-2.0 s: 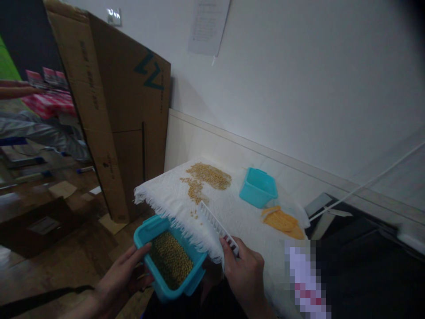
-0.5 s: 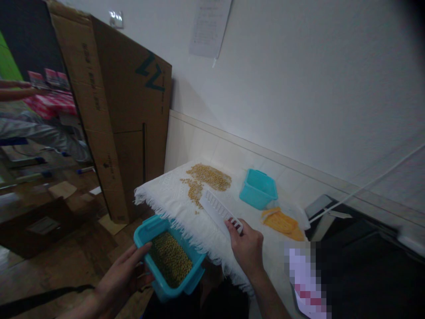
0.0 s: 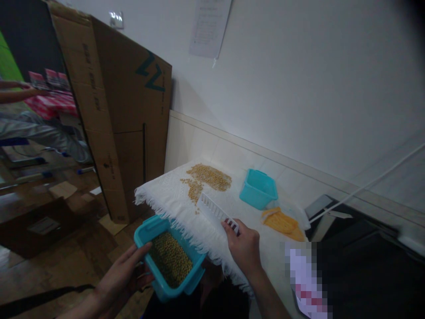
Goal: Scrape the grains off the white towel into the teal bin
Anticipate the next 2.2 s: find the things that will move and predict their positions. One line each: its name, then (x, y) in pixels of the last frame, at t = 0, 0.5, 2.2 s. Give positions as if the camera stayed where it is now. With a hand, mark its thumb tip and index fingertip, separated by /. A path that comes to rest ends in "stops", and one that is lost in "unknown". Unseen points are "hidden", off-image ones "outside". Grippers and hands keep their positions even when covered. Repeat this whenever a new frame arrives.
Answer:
white slotted plastic scraper: (216, 215) (212, 219) (210, 202)
right hand: (224, 220)/(223, 227) (219, 223)/(215, 227) (220, 207)/(216, 207)

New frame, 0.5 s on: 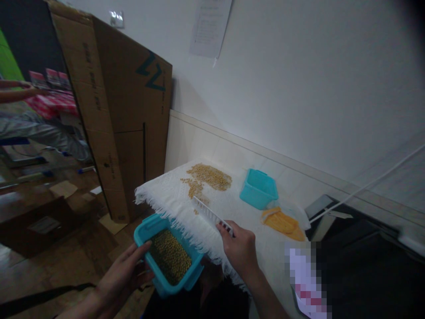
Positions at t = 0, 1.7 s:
white slotted plastic scraper: (212, 219) (210, 202)
right hand: (219, 223)/(215, 226) (220, 207)/(216, 207)

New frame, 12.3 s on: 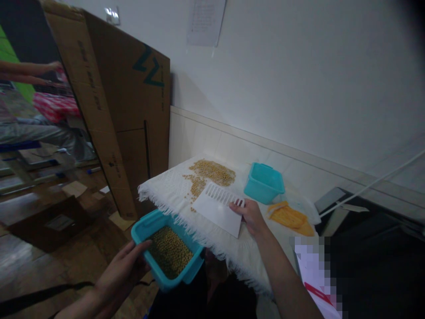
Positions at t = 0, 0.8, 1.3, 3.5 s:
teal bin with grains: (168, 250) (168, 250) hidden (161, 242)
white slotted plastic scraper: (218, 207) (220, 204) (219, 203) (204, 196)
small patch of yellow grains: (197, 186) (197, 185) (197, 185) (187, 179)
right hand: (227, 204)/(230, 206) (228, 200)/(231, 203) (227, 201)/(229, 204) (210, 195)/(214, 203)

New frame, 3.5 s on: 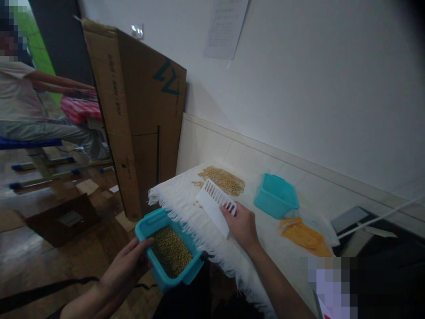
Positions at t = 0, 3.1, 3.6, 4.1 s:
teal bin with grains: (170, 250) (182, 268) (183, 267) (184, 265)
white slotted plastic scraper: (215, 206) (239, 227) (237, 226) (229, 230)
small patch of yellow grains: (199, 187) (209, 196) stops
left hand: (156, 237)/(155, 236) (169, 252)/(167, 247) unknown
right hand: (222, 205)/(225, 213) (249, 233)/(248, 237) (245, 231)/(245, 238) (239, 236)/(236, 241)

